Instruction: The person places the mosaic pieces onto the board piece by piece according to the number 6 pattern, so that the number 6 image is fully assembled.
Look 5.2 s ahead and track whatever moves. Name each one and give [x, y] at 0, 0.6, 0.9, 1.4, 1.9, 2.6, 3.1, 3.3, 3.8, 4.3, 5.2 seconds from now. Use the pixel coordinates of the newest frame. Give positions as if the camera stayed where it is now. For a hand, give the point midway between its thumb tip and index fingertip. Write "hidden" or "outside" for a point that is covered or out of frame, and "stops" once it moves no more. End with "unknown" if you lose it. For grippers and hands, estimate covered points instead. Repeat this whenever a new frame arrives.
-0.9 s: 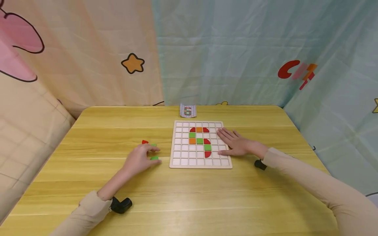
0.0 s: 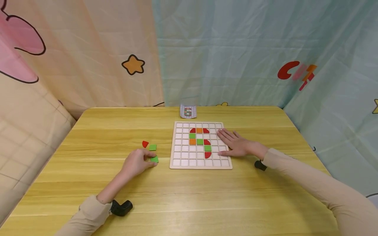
green square mosaic piece: [154, 159] [155, 159] [159, 154] [175, 149] [192, 150] [200, 154] stops
left hand: [154, 161] [155, 160] [160, 156] [176, 151] [193, 152] [201, 156] [201, 156] [201, 156] [202, 157] [192, 152] [160, 147]

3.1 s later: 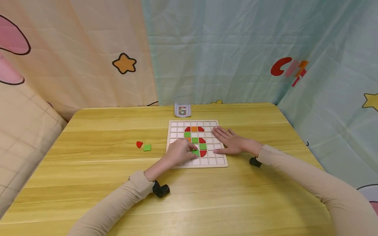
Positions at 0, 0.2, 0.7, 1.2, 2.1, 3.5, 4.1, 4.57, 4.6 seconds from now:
left hand: [196, 154] [196, 155] [197, 155] [187, 151] [154, 147] [138, 145] stops

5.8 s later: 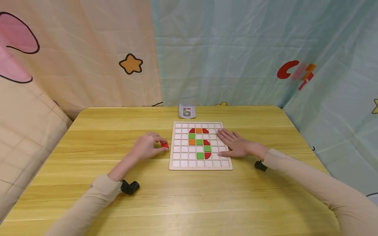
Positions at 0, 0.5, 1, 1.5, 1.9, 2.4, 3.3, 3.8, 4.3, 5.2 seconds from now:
red quarter-circle mosaic piece: [165, 145] [177, 149] [186, 152] [191, 155] stops
left hand: [165, 147] [178, 151] [187, 154] [193, 156] [192, 156] [191, 156] [186, 152] [167, 147] [153, 147] [151, 149]

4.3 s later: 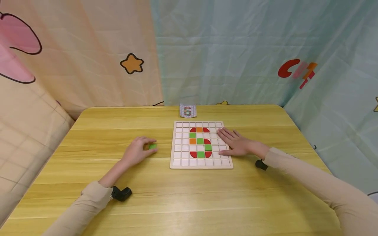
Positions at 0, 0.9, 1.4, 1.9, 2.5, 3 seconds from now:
green square mosaic piece: [152, 147] [153, 147] [155, 146] [165, 144] [181, 143] [190, 146]
left hand: [154, 146] [152, 148] [154, 147] [164, 145] [181, 145] [190, 147]

